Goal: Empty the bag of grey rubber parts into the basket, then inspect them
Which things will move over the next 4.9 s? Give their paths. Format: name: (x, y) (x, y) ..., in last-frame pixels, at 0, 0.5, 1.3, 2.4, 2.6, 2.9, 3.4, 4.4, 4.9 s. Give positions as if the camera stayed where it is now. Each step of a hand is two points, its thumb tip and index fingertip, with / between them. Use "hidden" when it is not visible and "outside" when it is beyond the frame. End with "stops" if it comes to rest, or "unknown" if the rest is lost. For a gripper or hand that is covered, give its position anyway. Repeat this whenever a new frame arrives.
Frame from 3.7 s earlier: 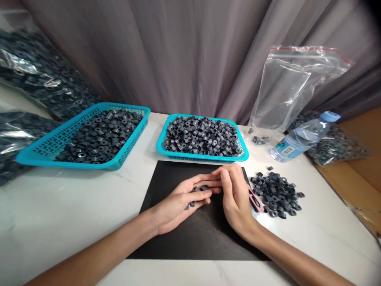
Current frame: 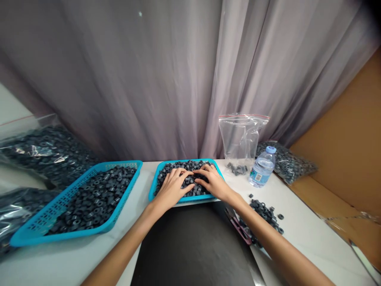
handful of grey rubber parts: hidden hidden (195, 175) (196, 218) (195, 233) (196, 231) (197, 233) stops
left hand: (194, 183)/(195, 176) (192, 175)/(192, 177) (184, 169)/(183, 170) (192, 215)/(190, 217) (194, 234)/(193, 236) (196, 240)/(198, 227) (190, 221)/(187, 225) (201, 232)/(201, 226) (194, 222)/(197, 215)
right hand: (195, 179)/(192, 172) (205, 168)/(204, 169) (208, 165)/(209, 166) (204, 209)/(201, 209) (200, 231)/(194, 228) (200, 233)/(197, 225) (205, 224)/(201, 221) (206, 233)/(200, 225) (211, 222)/(211, 219)

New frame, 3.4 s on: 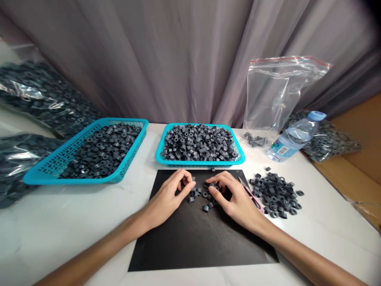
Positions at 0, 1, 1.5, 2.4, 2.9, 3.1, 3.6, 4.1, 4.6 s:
handful of grey rubber parts: (203, 195) (206, 195) (208, 195) (208, 197) (206, 197) (206, 197) (206, 197) (202, 201) (197, 204)
left hand: (194, 182)/(191, 186) (206, 194)/(207, 189) (199, 184)/(203, 178) (200, 185)/(207, 182) (195, 175)/(207, 180) (192, 175)/(204, 179) (193, 210)/(193, 208) (186, 196)/(192, 186) (186, 198)/(186, 196)
right hand: (210, 187)/(206, 184) (212, 195)/(206, 188) (218, 186)/(218, 183) (217, 187)/(216, 186) (218, 179)/(208, 171) (218, 178)/(211, 175) (215, 184)/(213, 181) (202, 217)/(199, 204) (205, 201)/(196, 193)

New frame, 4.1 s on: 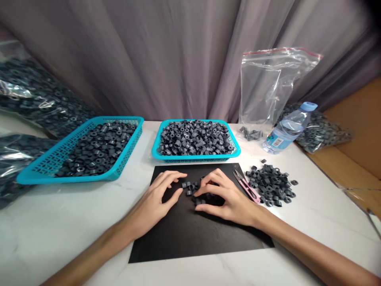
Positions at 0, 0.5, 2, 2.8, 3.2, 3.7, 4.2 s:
handful of grey rubber parts: (198, 192) (193, 196) (194, 196) (189, 195) (188, 195) (191, 197) (195, 194)
left hand: (183, 191)/(189, 181) (183, 192)/(183, 190) (181, 178)/(182, 177) (172, 179)/(172, 179) (170, 193)/(172, 185) (188, 196)/(186, 191) (184, 184)/(186, 179)
right hand: (199, 209)/(195, 197) (202, 194)/(192, 187) (198, 179)/(195, 179) (193, 182)/(190, 182) (192, 188)/(193, 187) (193, 179)/(195, 183) (201, 172)/(200, 174)

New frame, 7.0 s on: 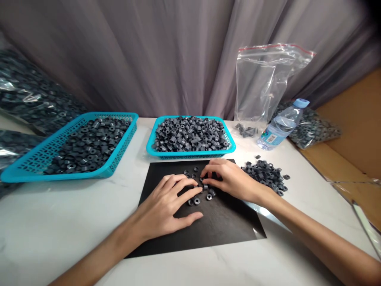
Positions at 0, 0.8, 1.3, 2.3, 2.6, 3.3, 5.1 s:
left hand: (198, 209)/(203, 191) (199, 205)/(199, 207) (201, 201)/(201, 194) (191, 188)/(184, 192) (190, 177)/(183, 185) (188, 186)/(186, 189) unknown
right hand: (204, 180)/(203, 178) (204, 179)/(209, 178) (203, 181)/(210, 184) (214, 168)/(226, 176) (209, 182)/(214, 182) (211, 185)/(209, 184) (217, 187)/(217, 187)

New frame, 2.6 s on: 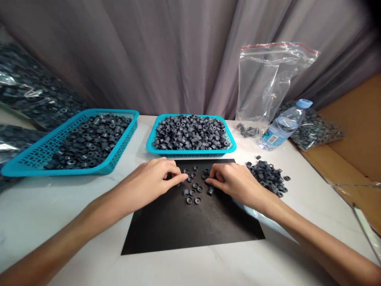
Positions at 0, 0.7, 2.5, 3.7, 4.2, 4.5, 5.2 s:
handful of grey rubber parts: (196, 186) (196, 185) (195, 186) (197, 178) (202, 176) (205, 176) (202, 179)
left hand: (189, 176)/(182, 184) (187, 185)/(185, 188) unknown
right hand: (208, 181)/(214, 182) (210, 184)/(208, 184) (216, 186)/(216, 186) (226, 192)/(229, 187) (230, 188)/(230, 189) (231, 197)/(232, 190) (230, 198)/(228, 193)

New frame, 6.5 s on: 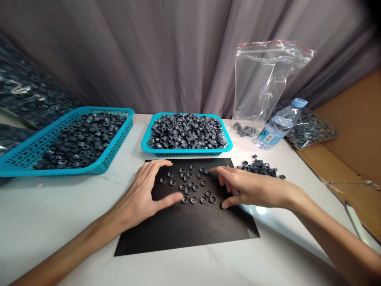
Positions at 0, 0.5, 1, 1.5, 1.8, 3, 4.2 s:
handful of grey rubber parts: (191, 185) (190, 186) (192, 184) (193, 186) (194, 187) (180, 181) (187, 191)
left hand: (178, 190)/(173, 165) (186, 216)/(182, 166) (194, 206)/(189, 162) (207, 205)/(204, 165) (208, 201)/(208, 168) (192, 168)/(184, 176) (194, 172)/(202, 181)
right hand: (224, 205)/(210, 175) (208, 199)/(199, 172) (204, 194)/(202, 176) (208, 179)/(205, 172) (214, 177)/(218, 181) (203, 174)/(205, 177) (181, 211)/(180, 183)

